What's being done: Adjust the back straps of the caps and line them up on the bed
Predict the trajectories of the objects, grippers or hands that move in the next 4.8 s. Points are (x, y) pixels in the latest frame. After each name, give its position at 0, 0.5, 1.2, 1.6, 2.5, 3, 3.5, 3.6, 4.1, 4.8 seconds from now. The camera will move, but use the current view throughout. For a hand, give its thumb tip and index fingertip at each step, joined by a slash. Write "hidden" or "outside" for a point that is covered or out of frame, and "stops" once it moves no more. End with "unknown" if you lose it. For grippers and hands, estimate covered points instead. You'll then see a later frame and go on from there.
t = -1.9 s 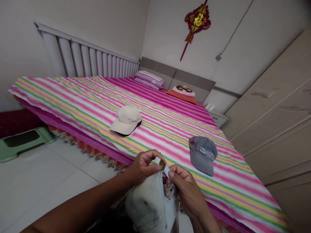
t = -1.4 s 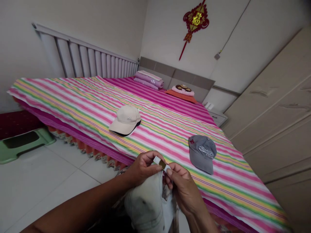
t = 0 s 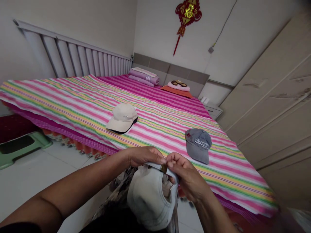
left hand: (166, 161)/(165, 169) (160, 157)/(160, 168) (161, 160)/(159, 167) (165, 176)/(165, 168) (162, 174)/(163, 166) (161, 163)/(162, 162) (159, 167)/(161, 169) (159, 168)/(161, 168) (161, 169)/(163, 169) (164, 166)/(164, 171)
right hand: (167, 162)/(169, 163) (165, 172)/(169, 170) (165, 170)/(167, 169) (165, 167)/(167, 174) (164, 166)/(165, 171) (163, 167)/(165, 172) (164, 167)/(167, 174) (164, 167)/(167, 173) (166, 167)/(168, 172) (166, 170)/(170, 174)

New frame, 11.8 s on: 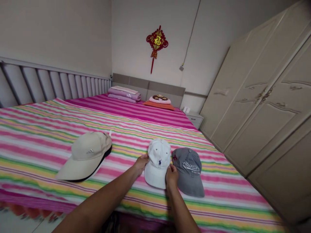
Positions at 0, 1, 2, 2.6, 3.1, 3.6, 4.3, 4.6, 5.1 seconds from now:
beige baseball cap: (86, 154) (86, 154) (86, 154) (86, 152) (114, 147) (123, 218) outside outside outside
left hand: (152, 162)/(152, 157) (151, 163)/(151, 160) (70, 182)/(69, 186) (66, 166)/(65, 164) (87, 192)/(93, 171) (88, 212)/(110, 204) (89, 226)/(106, 213) (94, 231)/(108, 221) (117, 224)/(120, 219)
right hand: (169, 164)/(168, 164) (165, 169)/(169, 165) unknown

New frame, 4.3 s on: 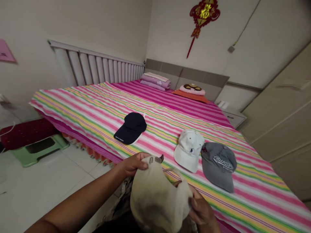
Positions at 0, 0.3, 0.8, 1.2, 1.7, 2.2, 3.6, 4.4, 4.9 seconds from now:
beige baseball cap: (159, 195) (158, 205) (160, 211) (162, 212) (160, 214) (161, 215) (163, 212) stops
left hand: (147, 167)/(154, 166) (152, 171)/(157, 170) (169, 172)/(169, 171) (176, 177)/(175, 171) (171, 187)/(174, 175) (172, 183)/(170, 171) (170, 179)/(170, 168) (172, 178)/(171, 169) (172, 177)/(171, 166)
right hand: (195, 199)/(179, 187) (201, 198)/(197, 208) (211, 193)/(202, 192) (186, 176)/(180, 181) (185, 171)/(179, 179) (186, 173)/(185, 181) (180, 175)/(181, 183) (178, 173)/(180, 182) (180, 173)/(180, 180)

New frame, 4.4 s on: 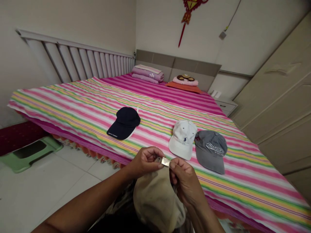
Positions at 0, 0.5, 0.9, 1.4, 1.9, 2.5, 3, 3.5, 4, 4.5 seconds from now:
right hand: (170, 161)/(172, 169) (171, 162)/(172, 168) (170, 162)/(172, 170) (170, 163)/(172, 170) (170, 162)/(173, 171) (170, 168)/(170, 164) (170, 170)/(168, 164) (170, 165)/(175, 164) (166, 166)/(172, 167) (165, 171)/(171, 168)

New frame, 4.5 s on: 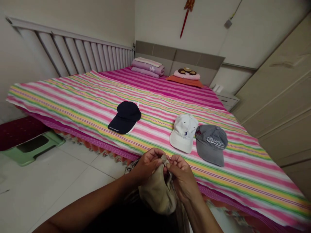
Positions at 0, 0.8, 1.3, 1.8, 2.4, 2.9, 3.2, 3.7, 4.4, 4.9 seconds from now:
beige baseball cap: (158, 190) (156, 188) (158, 201) (161, 208) (171, 198) (170, 196) (168, 198) (165, 199) (164, 201) (164, 202)
left hand: (164, 160)/(163, 155) (165, 159)/(167, 152) (170, 166)/(169, 155) (176, 174)/(170, 161) (182, 165)/(174, 167) (174, 159)/(168, 163) (179, 165)/(170, 167) (171, 165)/(165, 167) (174, 163)/(172, 164) (172, 178)/(167, 177)
right hand: (166, 163)/(173, 160) (169, 160)/(169, 167) (173, 164)/(173, 172) (173, 177)/(177, 165) (182, 172)/(179, 165) (181, 172)/(178, 169) (179, 172)/(176, 162) (183, 167)/(183, 175) (176, 170)/(178, 179) (176, 175)/(178, 183)

